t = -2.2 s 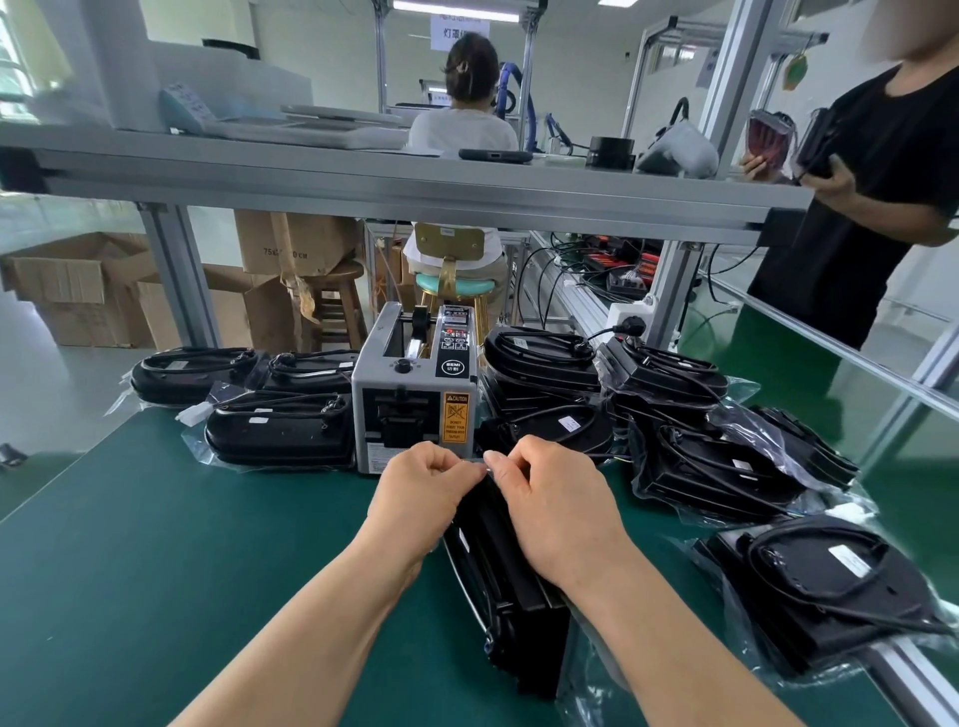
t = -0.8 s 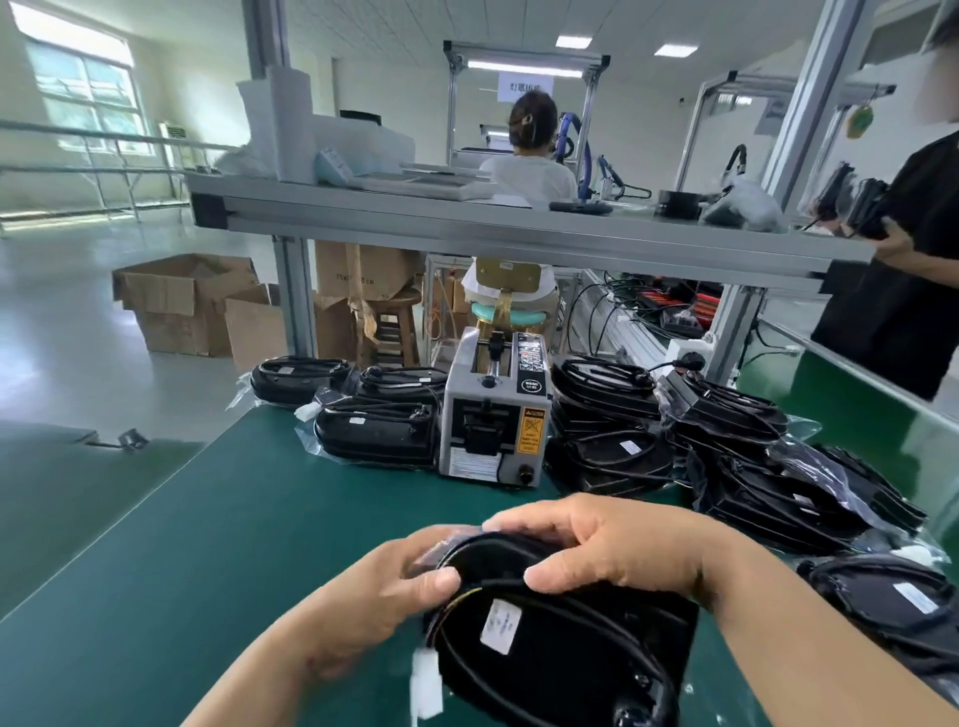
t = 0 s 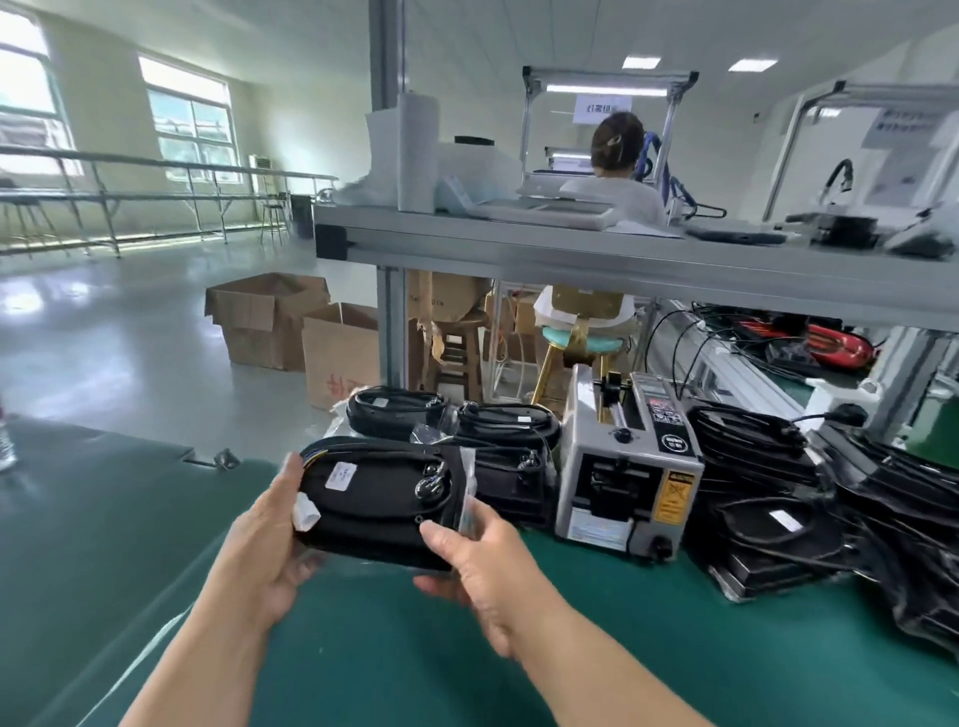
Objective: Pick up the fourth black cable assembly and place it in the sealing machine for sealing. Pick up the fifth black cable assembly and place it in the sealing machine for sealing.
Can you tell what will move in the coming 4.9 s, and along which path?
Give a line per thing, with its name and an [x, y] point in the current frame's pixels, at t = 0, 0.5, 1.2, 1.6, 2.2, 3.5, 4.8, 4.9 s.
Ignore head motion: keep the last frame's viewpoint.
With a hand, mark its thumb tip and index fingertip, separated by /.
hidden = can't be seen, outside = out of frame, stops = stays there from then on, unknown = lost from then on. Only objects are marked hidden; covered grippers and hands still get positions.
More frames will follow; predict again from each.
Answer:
bagged black cable assembly: [381, 502] [311, 442] [352, 451] [356, 454] [404, 472] stops
left hand: [305, 454]/[327, 479] [290, 436]/[251, 433] [338, 442]/[310, 444] [345, 451]/[306, 455] [561, 524]/[554, 485] outside [869, 626]/[881, 641] [861, 608]/[872, 633]
right hand: [418, 529]/[426, 503] [345, 468]/[359, 440] [380, 488]/[418, 465] [368, 512]/[411, 473] [754, 676]/[736, 642] outside outside/[818, 633] outside/[820, 623]

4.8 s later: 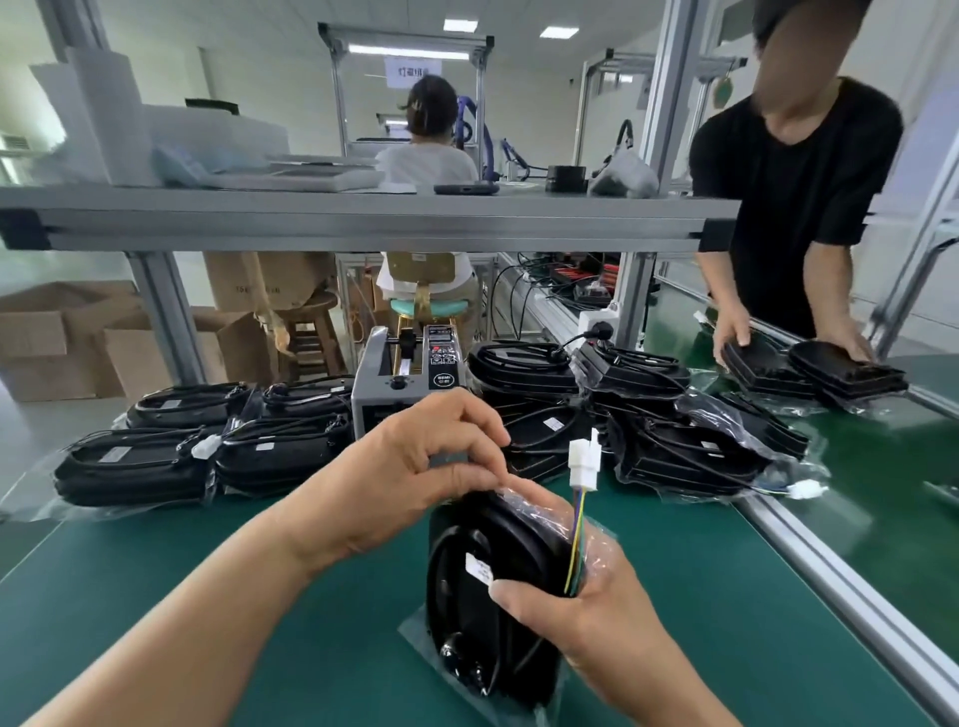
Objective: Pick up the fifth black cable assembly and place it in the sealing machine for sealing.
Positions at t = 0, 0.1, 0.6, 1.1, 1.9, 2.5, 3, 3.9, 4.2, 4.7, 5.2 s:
bagged black cable assembly: [494, 597] [497, 591] [485, 577] [504, 578] [526, 533] [498, 535] [508, 533] [505, 539] stops
left hand: [502, 477]/[507, 485] [504, 466]/[505, 481] [503, 448]/[509, 465] [513, 491]/[505, 485] [365, 396]/[376, 406] [402, 421]/[401, 427] [470, 435]/[454, 446] [496, 474]/[480, 493] [493, 467]/[479, 487] [495, 472]/[482, 490] [491, 485]/[477, 493]
right hand: [500, 597]/[496, 495] [498, 596]/[497, 488] [491, 595]/[483, 486] [502, 594]/[490, 492] [510, 560]/[535, 465] [485, 575]/[503, 473] [489, 568]/[506, 471] [471, 581]/[490, 473] stops

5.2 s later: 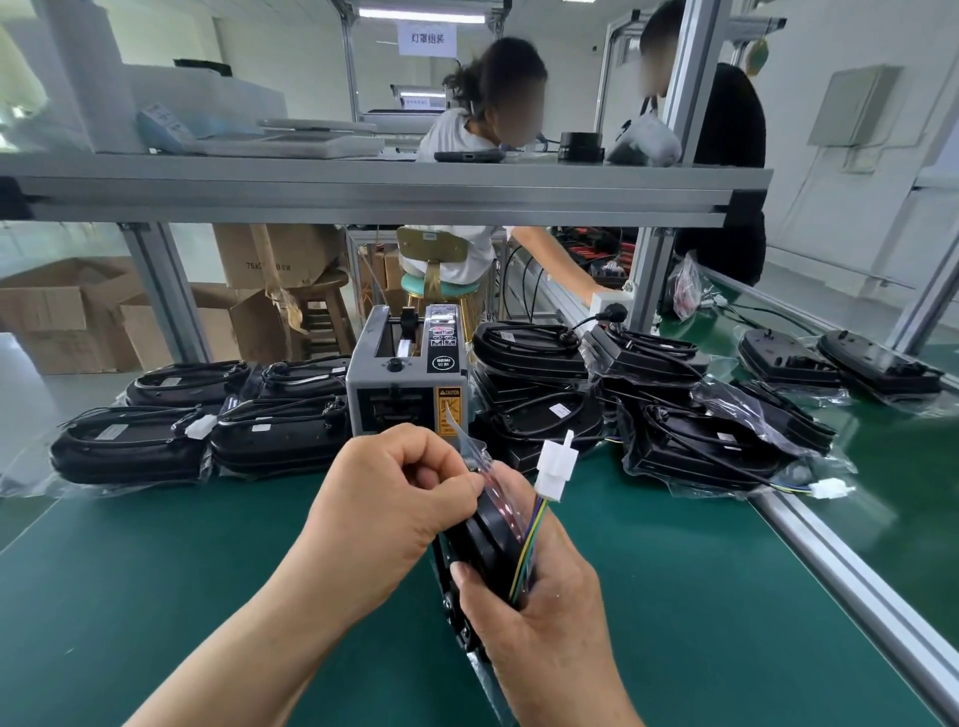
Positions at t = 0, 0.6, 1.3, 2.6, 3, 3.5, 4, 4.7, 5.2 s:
bagged black cable assembly: [485, 546] [472, 549] [473, 533] [499, 564] [491, 558] [490, 561] [500, 572] stops
left hand: [483, 480]/[466, 489] [461, 467]/[459, 463] [489, 504]/[481, 438] [462, 536]/[479, 496] [402, 408]/[408, 420] [426, 417]/[424, 421] [513, 536]/[509, 562] [518, 540]/[512, 547] [512, 541]/[487, 513]
right hand: [458, 585]/[479, 471] [452, 599]/[466, 481] [442, 565]/[486, 462] [493, 618]/[523, 542] [484, 636]/[513, 545] [489, 642]/[521, 544] [489, 624]/[521, 539] stops

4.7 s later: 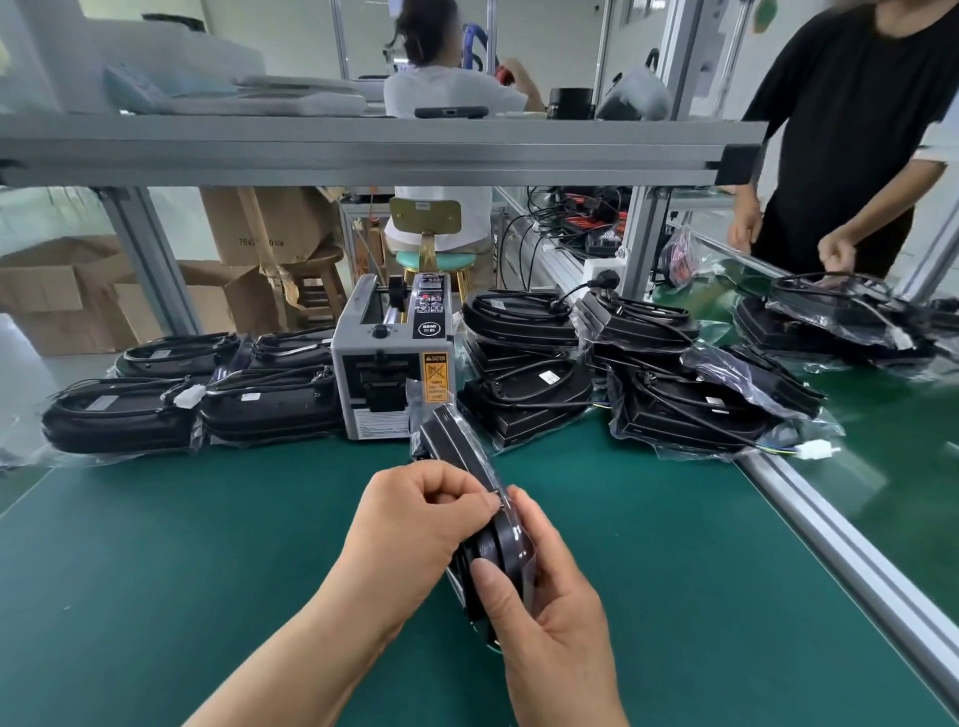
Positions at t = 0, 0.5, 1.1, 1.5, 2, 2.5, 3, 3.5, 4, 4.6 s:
left hand: [497, 496]/[491, 502] [490, 496]/[467, 471] [503, 510]/[464, 479] [510, 517]/[457, 501] [374, 383]/[379, 391] [381, 374]/[377, 376] [444, 402]/[422, 413] [446, 410]/[429, 419] [448, 412]/[431, 417] [448, 414]/[444, 423]
right hand: [467, 582]/[501, 495] [462, 577]/[500, 494] [457, 592]/[493, 499] [429, 447]/[446, 430] [457, 413]/[454, 450] [422, 434]/[437, 444] [431, 435]/[439, 445] [432, 435]/[440, 450] [433, 435]/[439, 448] [431, 432]/[434, 440]

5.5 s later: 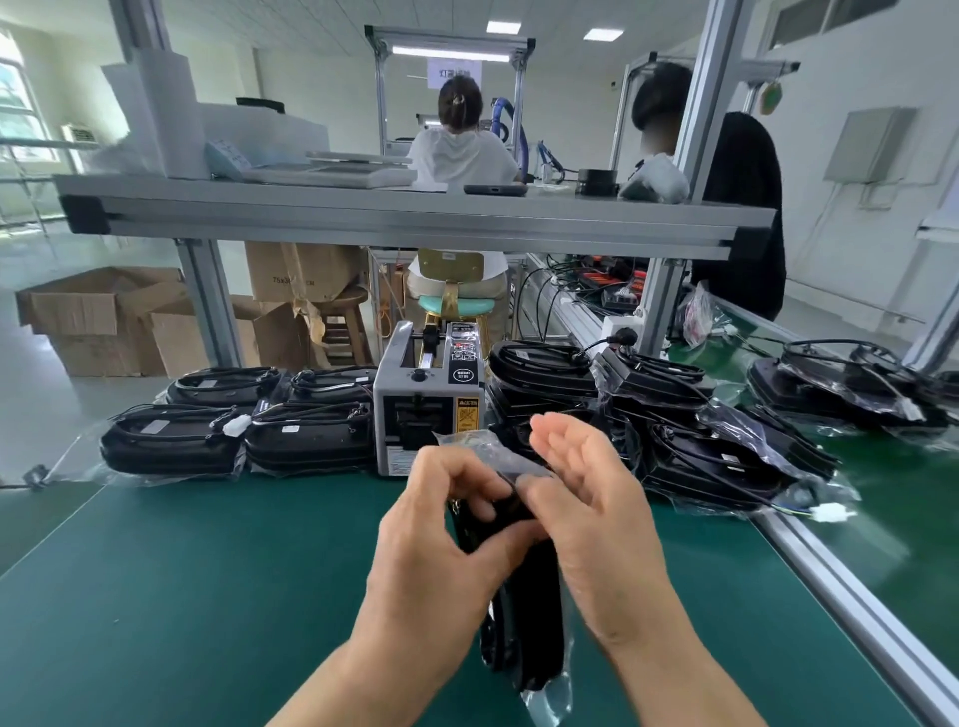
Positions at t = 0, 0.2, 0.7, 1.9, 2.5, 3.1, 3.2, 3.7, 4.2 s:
bagged black cable assembly: [520, 577] [518, 587] [529, 567] [510, 531] [511, 541] [505, 550] stops
left hand: [547, 536]/[504, 488] [556, 578]/[521, 507] [563, 587]/[532, 522] [417, 417]/[413, 418] [509, 478]/[487, 498] [521, 481]/[511, 493] [519, 479]/[511, 495] [516, 486]/[504, 504] [515, 492]/[495, 497]
right hand: [514, 491]/[526, 416] [519, 481]/[525, 506] [539, 501]/[533, 468] [556, 492]/[537, 443] [566, 500]/[539, 458] [562, 507]/[529, 461] [558, 509]/[522, 465] stops

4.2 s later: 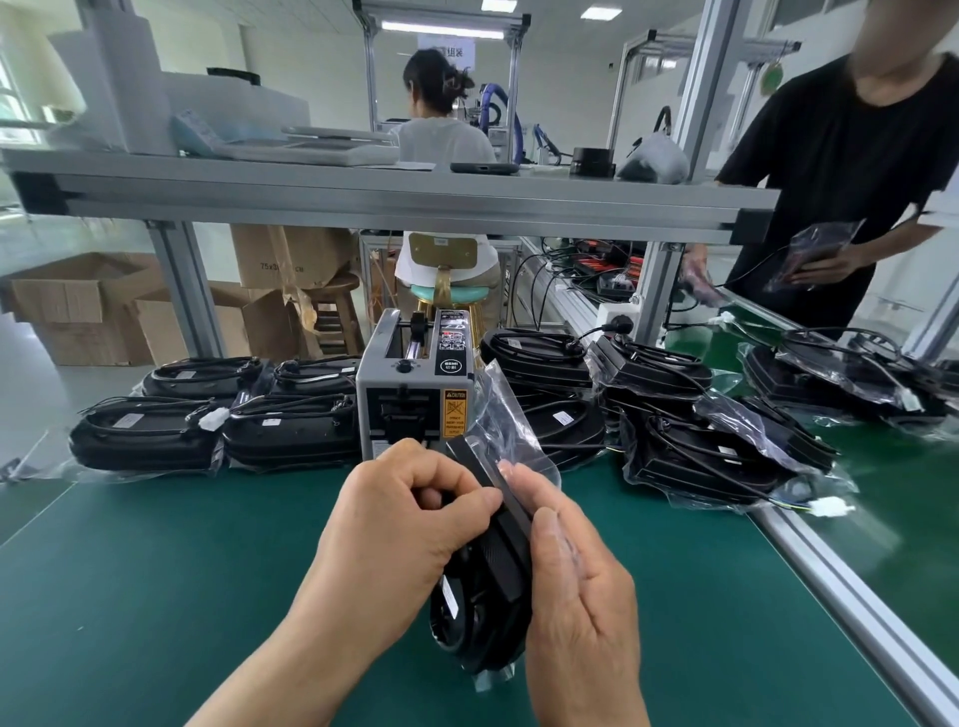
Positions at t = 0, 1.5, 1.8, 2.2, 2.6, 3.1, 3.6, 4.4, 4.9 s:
bagged black cable assembly: [484, 561] [467, 526] [468, 572] [472, 564] [465, 562] [466, 562] [471, 577] [461, 578] [461, 578]
left hand: [501, 494]/[480, 499] [491, 504]/[480, 442] [496, 614]/[488, 497] [499, 633]/[507, 527] [395, 419]/[401, 426] [404, 405]/[396, 409] [502, 542]/[493, 563] [487, 558]/[472, 579] [491, 573]/[467, 577]
right hand: [541, 515]/[508, 463] [521, 531]/[495, 475] [490, 671]/[519, 519] [521, 580]/[516, 513] [524, 581]/[516, 523] [517, 587]/[511, 525] [514, 593]/[508, 527] [509, 593]/[493, 531] [507, 592]/[490, 530]

